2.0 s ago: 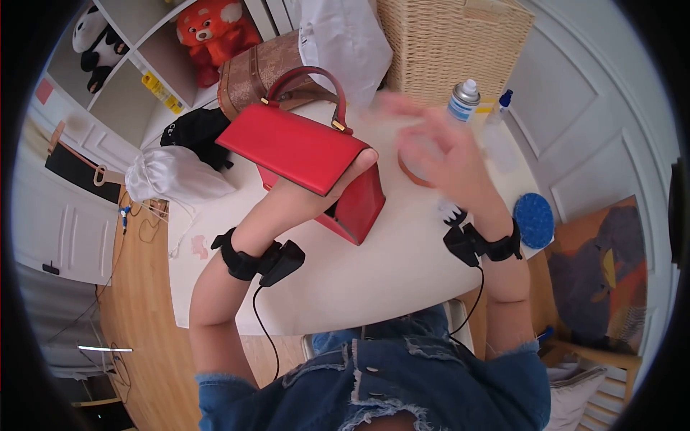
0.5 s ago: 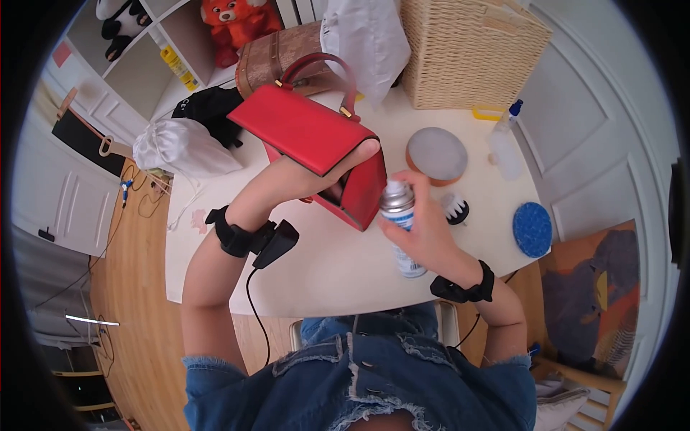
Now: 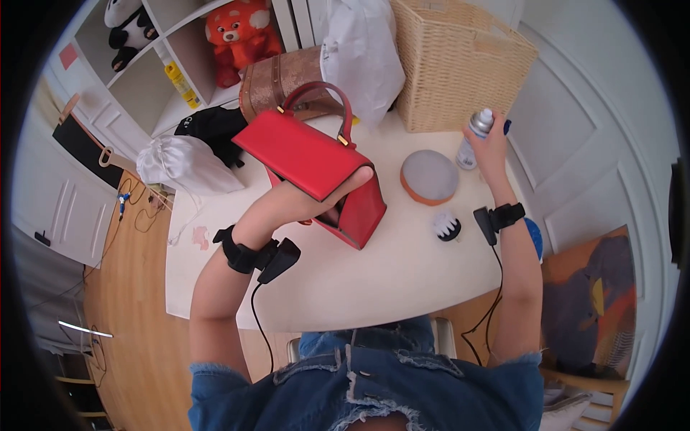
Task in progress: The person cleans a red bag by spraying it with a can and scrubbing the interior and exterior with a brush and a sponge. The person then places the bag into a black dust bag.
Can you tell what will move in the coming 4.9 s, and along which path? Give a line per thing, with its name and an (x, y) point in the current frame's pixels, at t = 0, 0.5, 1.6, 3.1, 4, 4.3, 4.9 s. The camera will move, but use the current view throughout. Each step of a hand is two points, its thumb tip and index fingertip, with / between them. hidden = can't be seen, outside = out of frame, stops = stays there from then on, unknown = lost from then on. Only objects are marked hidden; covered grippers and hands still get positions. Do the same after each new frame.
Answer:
red leather handbag: (315, 167) (304, 161) (307, 157) stops
small black and white scrub brush: (446, 226) (446, 226) (377, 211) (379, 200) (352, 200) (362, 223) (364, 193)
left hand: (375, 170)/(351, 178) (353, 167)/(335, 175) (350, 165)/(344, 157) stops
right hand: (466, 127)/(488, 112) (486, 140)/(508, 126) (379, 226)/(380, 200) (379, 217)/(383, 191) (358, 222)/(352, 185) (373, 238)/(368, 215) (365, 215)/(374, 194)

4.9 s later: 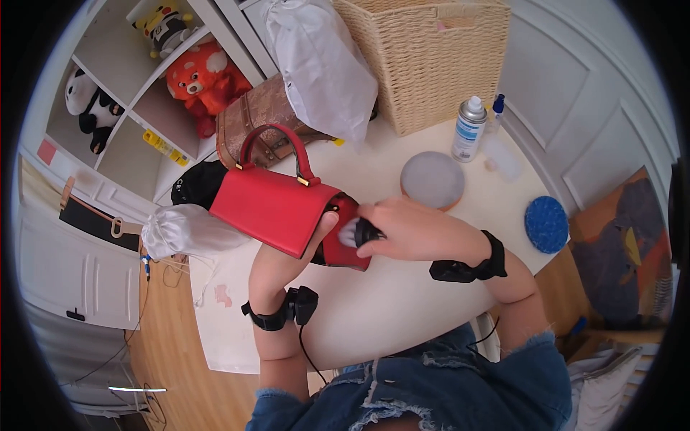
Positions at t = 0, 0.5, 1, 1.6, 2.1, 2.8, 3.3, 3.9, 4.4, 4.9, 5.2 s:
small black and white scrub brush: (360, 233) (374, 223) (380, 227) (375, 232) (373, 255) (378, 221) (377, 232) (367, 247) (344, 236) (375, 252) (372, 225)
right hand: (368, 254)/(373, 227) (379, 241)/(380, 215) (384, 240)/(392, 222) (383, 251)/(387, 233) (385, 264)/(382, 246) (381, 242)/(384, 224) (387, 245)/(387, 225) (377, 264)/(365, 239) (351, 258)/(353, 229) (383, 264)/(382, 246) (380, 238)/(381, 219)

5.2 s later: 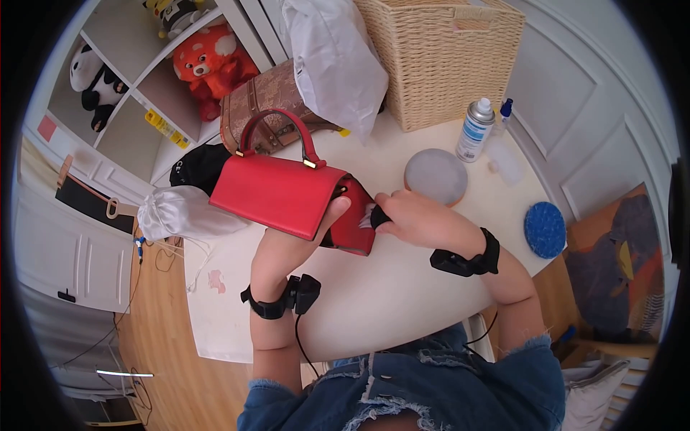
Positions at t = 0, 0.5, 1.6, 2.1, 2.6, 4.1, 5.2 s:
small black and white scrub brush: (375, 217) (383, 212) (369, 239) (485, 216) hidden (501, 202) (501, 202)
round orange and grey sponge: (436, 178) (436, 178) (436, 178) (436, 178) (436, 178) (374, 209) (393, 187)
right hand: (382, 230)/(384, 212) (386, 224)/(391, 209) (381, 258)/(379, 232) (483, 239)/(481, 212) (461, 203)/(463, 173) (406, 201)/(398, 184) (424, 183)/(423, 170)

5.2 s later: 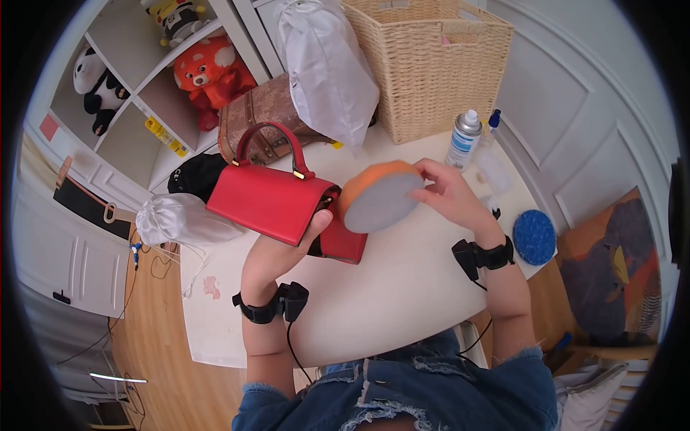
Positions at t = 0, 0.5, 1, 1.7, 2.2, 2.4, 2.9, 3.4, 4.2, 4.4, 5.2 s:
red leather handbag: (286, 206) (285, 207) (287, 206) (285, 205) (280, 205) (276, 206) stops
round orange and grey sponge: (381, 197) (388, 202) (386, 199) (384, 236) (376, 222) (372, 239) (369, 231) (364, 239) (370, 223) (371, 233) (366, 215)
right hand: (410, 193)/(409, 181) (415, 197)/(414, 181) (417, 200)/(412, 184) (409, 235)/(403, 231) (406, 234)/(404, 231) (405, 250)/(397, 246) (402, 231)/(396, 229) (395, 234)/(389, 232) (412, 209)/(408, 195) (399, 224)/(394, 211) (399, 203)/(398, 193)

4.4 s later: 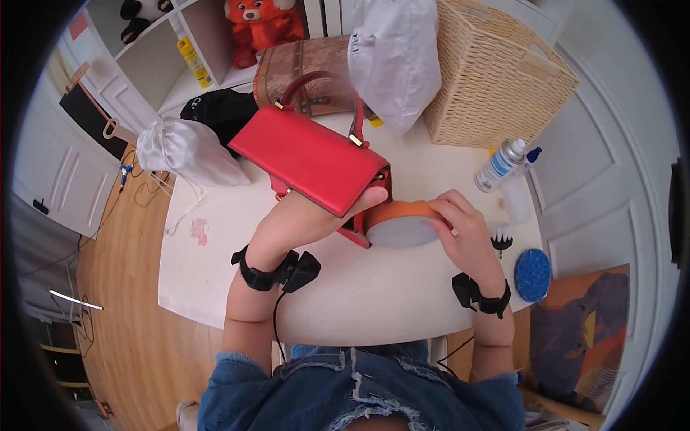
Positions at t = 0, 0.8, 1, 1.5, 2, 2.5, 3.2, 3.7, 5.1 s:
red leather handbag: (315, 167) (316, 166) (316, 166) (317, 166) (318, 167) (319, 167) (321, 166) (321, 165) (297, 169)
round orange and grey sponge: (405, 224) (407, 205) (404, 213) (407, 220) (406, 220) (421, 193) (418, 211) (418, 225) (445, 182)
right hand: (433, 224)/(432, 210) (441, 203)/(442, 193) (437, 208)/(437, 198) (434, 208)/(435, 206) (432, 207)/(432, 205) (458, 194)/(464, 186) (447, 217)/(444, 205) (428, 255)/(422, 244) (419, 223)/(444, 173)

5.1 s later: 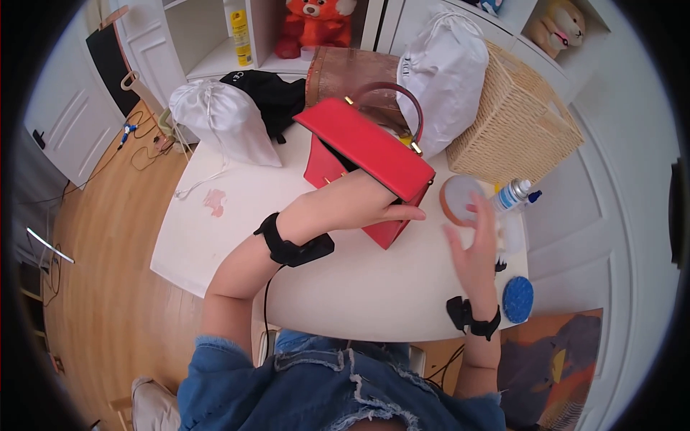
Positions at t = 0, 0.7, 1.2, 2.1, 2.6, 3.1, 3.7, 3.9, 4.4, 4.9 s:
red leather handbag: (363, 159) (375, 162) (382, 165) (393, 164) (390, 160) (386, 159) (384, 154) (385, 153) (384, 158) (390, 164)
blue and white spray can: (510, 196) (510, 196) (510, 196) (505, 200) (492, 209) (432, 254) (404, 257) (409, 263) (401, 264) (509, 194)
left hand: (420, 217)/(414, 186) (344, 209)/(349, 196) (359, 227)/(386, 195) (417, 204)/(403, 201) (421, 204)/(411, 203) (457, 213)/(429, 198) (466, 217)/(421, 197) (467, 215)/(421, 199) (468, 218)/(416, 202) (468, 220)/(408, 213)
right hand: (446, 229)/(475, 192) (436, 175)/(452, 149) (415, 193)/(427, 172) (510, 182)/(543, 177) (486, 205)/(518, 174) (417, 261)/(447, 219) (388, 254)/(398, 221) (398, 257)/(408, 224) (392, 274)/(397, 238) (507, 179)/(527, 171)

